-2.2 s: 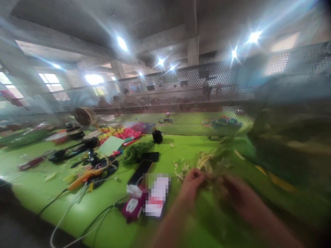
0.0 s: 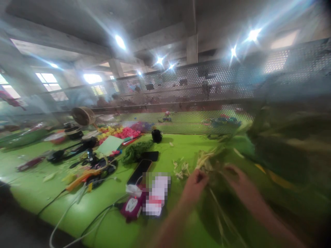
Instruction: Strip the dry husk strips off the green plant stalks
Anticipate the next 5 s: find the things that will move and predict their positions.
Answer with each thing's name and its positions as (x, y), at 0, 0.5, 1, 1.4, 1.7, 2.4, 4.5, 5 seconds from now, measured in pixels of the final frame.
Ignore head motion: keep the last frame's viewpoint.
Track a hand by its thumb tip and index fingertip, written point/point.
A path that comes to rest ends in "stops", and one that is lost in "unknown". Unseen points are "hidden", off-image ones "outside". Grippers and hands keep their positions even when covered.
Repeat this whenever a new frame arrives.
left hand: (208, 179)/(206, 180) (212, 181)/(210, 182) (212, 188)/(208, 181) (210, 185)/(211, 181) (210, 182)/(212, 182) (214, 189)/(212, 185) (209, 185)/(210, 184) (202, 179)/(204, 184)
right hand: (224, 174)/(224, 170) (214, 184)/(213, 185) (215, 184)/(215, 188) (214, 184)/(214, 188) (215, 183)/(215, 187) stops

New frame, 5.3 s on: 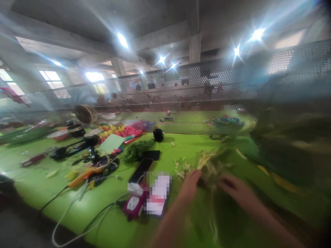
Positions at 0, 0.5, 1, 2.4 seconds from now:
left hand: (199, 172)/(204, 177) (201, 169)/(200, 175) (213, 179)/(216, 187) (211, 182)/(213, 183)

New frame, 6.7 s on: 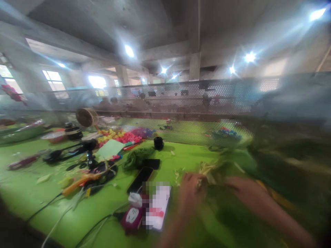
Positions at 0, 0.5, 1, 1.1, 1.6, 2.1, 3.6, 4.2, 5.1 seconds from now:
green plant stalk bunch with pale husk strips: (208, 182) (211, 187) (219, 191) (221, 191) (215, 189) (227, 199) (222, 192) (223, 193) (218, 189)
left hand: (208, 185)/(207, 180) (215, 195)/(212, 197) (223, 202)/(221, 198) (224, 204)/(224, 200) (217, 193)/(215, 196) (228, 205)/(226, 206) (220, 197)/(215, 197) (223, 200)/(218, 196) (217, 193)/(214, 197)
right hand: (231, 185)/(223, 186) (219, 178)/(210, 176) (223, 189)/(224, 194) (222, 190)/(224, 197) (220, 195)/(218, 195) (226, 189)/(227, 199) (233, 187)/(232, 194) (233, 184)/(231, 184) (224, 190)/(221, 182)

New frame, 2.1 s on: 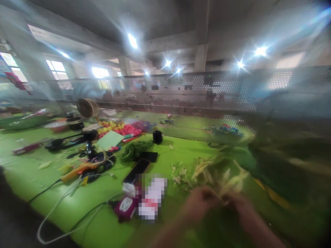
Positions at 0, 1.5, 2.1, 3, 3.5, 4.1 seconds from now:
green plant stalk bunch with pale husk strips: (221, 196) (216, 188) (217, 189) (212, 185) (213, 187) (210, 188)
left hand: (221, 201)/(219, 202) (215, 193)/(209, 193) (217, 196)/(213, 192) (212, 189)/(208, 192) (211, 190)/(209, 195) (210, 186)/(207, 193)
right hand: (221, 186)/(221, 196) (228, 184)/(227, 191) (228, 181)/(226, 181) (219, 186)/(216, 179) (218, 187)/(218, 188) (217, 192)/(216, 195)

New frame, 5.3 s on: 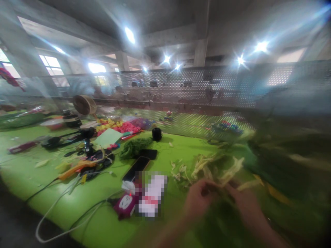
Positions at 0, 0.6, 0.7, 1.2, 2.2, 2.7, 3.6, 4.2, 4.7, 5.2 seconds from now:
green plant stalk bunch with pale husk strips: (220, 186) (215, 184) (215, 185) (213, 184) (213, 185) (210, 185) (204, 178) (220, 191) (211, 180) (214, 186)
left hand: (218, 196)/(219, 190) (211, 194)/(212, 188) (211, 194)/(213, 188) (212, 191)/(214, 193) (214, 190)/(212, 194) (209, 186)/(208, 190) (202, 177)/(203, 183) (218, 193)/(218, 199) (212, 183)/(210, 188) (212, 187)/(212, 190)
right hand: (224, 182)/(222, 187) (219, 183)/(218, 181) (218, 184)/(218, 184) (221, 185)/(221, 186) (220, 187)/(222, 191) (215, 199)/(210, 196) (212, 203)/(209, 209) (217, 184)/(217, 191) (224, 182)/(220, 177) (217, 188)/(209, 186)

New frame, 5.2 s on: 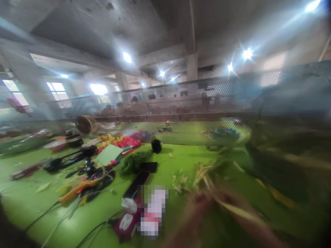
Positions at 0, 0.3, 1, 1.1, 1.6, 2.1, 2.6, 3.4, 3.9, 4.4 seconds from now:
green plant stalk bunch with pale husk strips: (213, 195) (203, 184) (206, 187) (206, 187) (204, 186) (203, 186) (209, 191) (205, 188) (202, 187) (210, 193)
left hand: (210, 196)/(212, 200) (198, 184)/(198, 185) (202, 187)/(203, 190) (201, 187)/(202, 189) (200, 185)/(201, 186) (199, 185)/(201, 188) (207, 191)/(207, 195) (202, 188)/(203, 192) (201, 186)/(201, 190) (206, 191)/(207, 194)
right hand: (216, 197)/(209, 195) (214, 195)/(211, 196) (214, 197)/(210, 196) (216, 196)/(211, 191) (212, 206)/(213, 210) (213, 203)/(213, 205) (216, 195)/(213, 192) (211, 208)/(208, 212) unknown

